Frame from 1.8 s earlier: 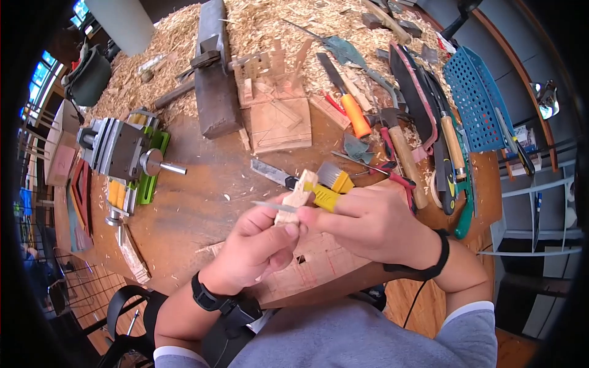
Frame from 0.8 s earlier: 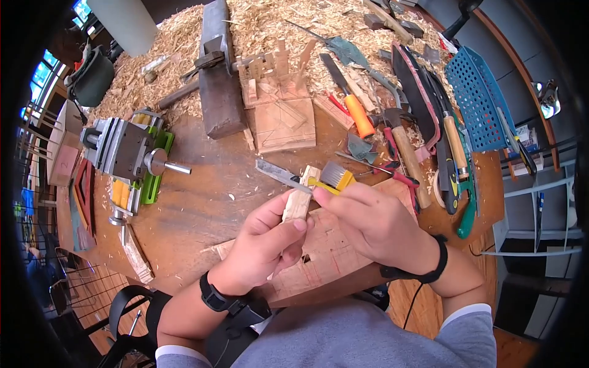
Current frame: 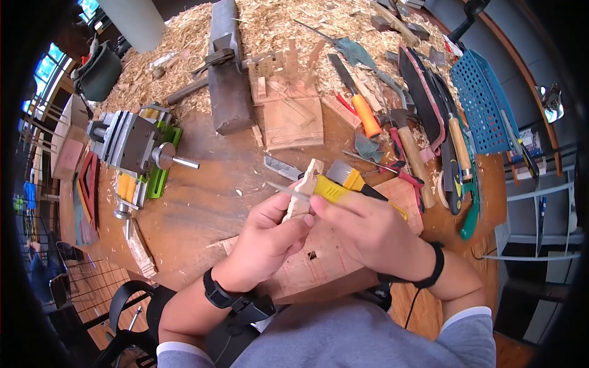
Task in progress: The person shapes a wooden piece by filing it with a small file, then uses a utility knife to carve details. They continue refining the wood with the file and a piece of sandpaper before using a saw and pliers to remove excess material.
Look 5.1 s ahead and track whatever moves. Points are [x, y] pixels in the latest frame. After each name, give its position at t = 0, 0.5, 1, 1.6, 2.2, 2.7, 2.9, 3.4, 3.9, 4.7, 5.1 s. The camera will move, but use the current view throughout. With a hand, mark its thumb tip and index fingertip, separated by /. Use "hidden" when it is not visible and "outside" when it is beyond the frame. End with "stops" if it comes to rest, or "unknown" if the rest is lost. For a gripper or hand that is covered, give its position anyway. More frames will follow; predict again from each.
carved wooden piece: [296, 207] [295, 206] [290, 206] [296, 206] [292, 202] [287, 202] [288, 203] [286, 204] [293, 209] [281, 203] [284, 204]
small metal file: [299, 194] [301, 204] [304, 204] [306, 192] [305, 180] [301, 204] [303, 189] [301, 184] [301, 192] [291, 186] [296, 191]
left hand: [311, 220]/[313, 183] [307, 218]/[313, 185] [302, 216]/[308, 184] [308, 218]/[309, 178] [304, 213]/[308, 182] [296, 210]/[300, 177] [298, 211]/[302, 178] [290, 204]/[296, 169] [290, 210]/[306, 178] [284, 206]/[304, 171] [288, 206]/[308, 180]
right hand: [337, 226]/[315, 199] [337, 224]/[315, 198] [339, 226]/[321, 202] [340, 216]/[319, 187] [335, 210]/[315, 181] [336, 225]/[315, 200] [336, 228]/[316, 201] [341, 212]/[322, 186] [339, 215]/[318, 197] [330, 211]/[308, 190] [331, 222]/[309, 198]

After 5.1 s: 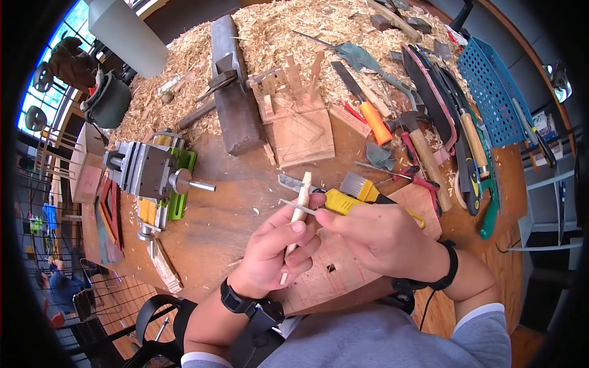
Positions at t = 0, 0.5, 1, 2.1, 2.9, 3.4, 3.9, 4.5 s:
small metal file: [307, 210] [314, 215] [319, 217] [308, 213] [302, 222] [326, 201] [318, 201] [311, 211]
left hand: [301, 224]/[320, 197] [315, 233]/[317, 197] [316, 234]/[320, 202] [283, 217]/[319, 192] [291, 246]/[325, 197] [293, 213]/[319, 196] [298, 217]/[313, 192] [288, 212]/[303, 186]
right hand: [343, 237]/[319, 216] [353, 235]/[325, 218] [354, 239]/[327, 221] [346, 236]/[320, 212] [343, 236]/[319, 215] [349, 223]/[334, 207] [346, 221]/[329, 200] [341, 237]/[320, 213]

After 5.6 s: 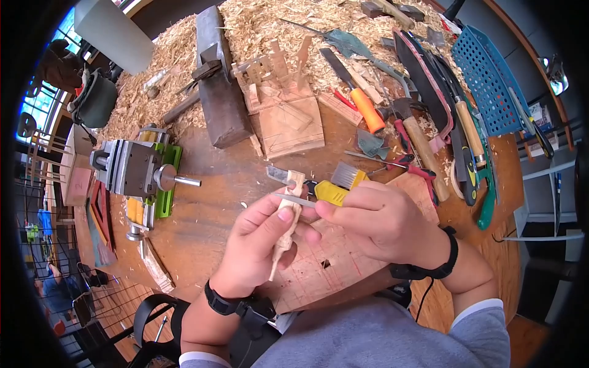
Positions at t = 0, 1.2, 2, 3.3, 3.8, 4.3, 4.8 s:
carved wooden piece: [288, 224] [280, 225] [283, 228] [283, 229] [282, 229] [277, 232] [277, 234]
small metal file: [306, 202] [302, 181] [300, 182] [305, 171] [311, 186] [306, 198] [305, 195]
left hand: [289, 207]/[308, 195] [272, 202]/[298, 183] [274, 206]/[300, 186] [273, 205]/[295, 190] [268, 196]/[293, 182] [267, 199]/[284, 167] [272, 203]/[291, 171]
right hand: [341, 226]/[316, 206] [337, 211]/[317, 187] [332, 212]/[308, 189] [334, 205]/[316, 177] [344, 211]/[322, 186] [342, 216]/[316, 200] [341, 217]/[314, 196]

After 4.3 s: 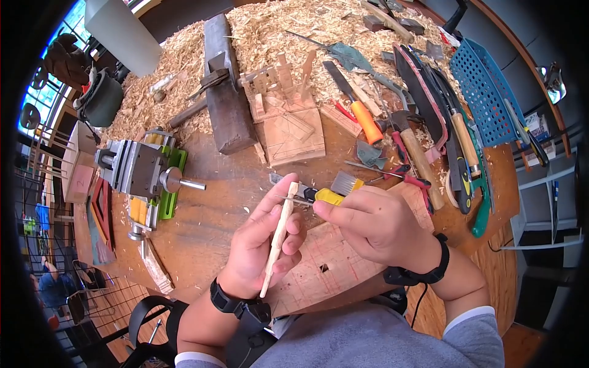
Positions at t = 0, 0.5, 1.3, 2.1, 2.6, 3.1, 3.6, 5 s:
small metal file: [307, 203] [306, 200] [313, 199] [310, 220] [295, 222] [298, 219] [306, 229] [305, 208]
left hand: [271, 203]/[287, 174] [275, 207]/[294, 178] [278, 209]/[295, 180] [274, 216]/[312, 198] [259, 210]/[300, 195] [279, 220]/[311, 209] [270, 218]/[309, 201] [288, 225]/[312, 194]
right hand: [341, 221]/[317, 205] [340, 222]/[316, 201] [344, 220]/[322, 202] [338, 238]/[313, 225] [323, 242]/[297, 226] [331, 241]/[311, 227] [332, 244]/[309, 235] [340, 228]/[324, 210]

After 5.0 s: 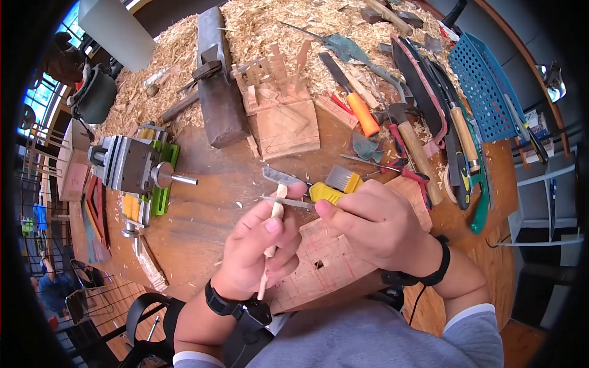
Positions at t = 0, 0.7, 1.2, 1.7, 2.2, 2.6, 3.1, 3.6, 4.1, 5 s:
carved wooden piece: [272, 240] [280, 238] [288, 236] [295, 239] [261, 216] [254, 218] [273, 223] [294, 237] [298, 246] [299, 242]
small metal file: [298, 203] [288, 198] [310, 229] [323, 229] [330, 209] [299, 219] [307, 223] [306, 229] [309, 239] [298, 238]
left hand: [279, 221]/[305, 189] [281, 211]/[301, 184] [296, 249]/[315, 203] [305, 259]/[319, 205] [277, 227]/[277, 195] [276, 227]/[273, 195] [282, 246]/[288, 219] [301, 252]/[301, 233] [304, 261]/[309, 237] [303, 256]/[307, 237]
right hand: [335, 224]/[318, 206] [332, 216]/[310, 202] [342, 236]/[325, 230] [355, 234]/[336, 229] [365, 223]/[340, 211] [360, 244]/[324, 224] [355, 238]/[320, 223] [351, 234]/[317, 228] [352, 240]/[315, 238] [355, 241]/[319, 237]

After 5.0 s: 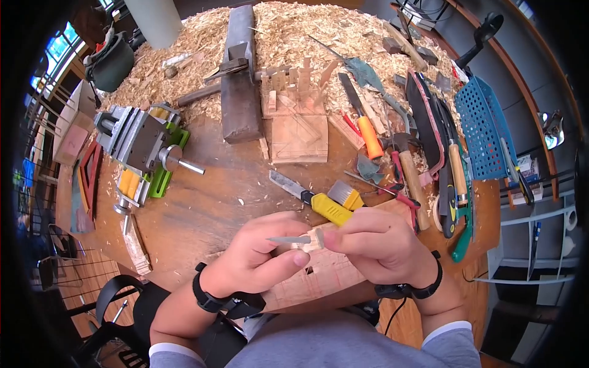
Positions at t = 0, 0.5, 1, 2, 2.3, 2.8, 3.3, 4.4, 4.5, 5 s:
carved wooden piece: [304, 243] [272, 221] [280, 222] [268, 217] [281, 231] [268, 235] [280, 241] [278, 249] [294, 255] [270, 249]
small metal file: [302, 239] [315, 204] [313, 210] [326, 208] [314, 209] [319, 212] [306, 208] [320, 213] [310, 210] [308, 212]
left hand: [305, 256]/[311, 240] [256, 206]/[287, 203] [258, 201]/[282, 195] [249, 184]/[274, 187] [266, 197]/[289, 194] [269, 198]/[294, 186] [282, 206]/[287, 200] [284, 209]/[299, 192] [287, 213]/[301, 194] [272, 201]/[295, 187]
right hand: [352, 250]/[324, 241] [355, 230]/[336, 207] [355, 239]/[333, 216] [356, 236]/[341, 217] [351, 228]/[334, 211] [351, 231]/[332, 216] [336, 229]/[320, 212] [330, 225]/[327, 212] [327, 226]/[324, 213] [326, 232]/[323, 220]

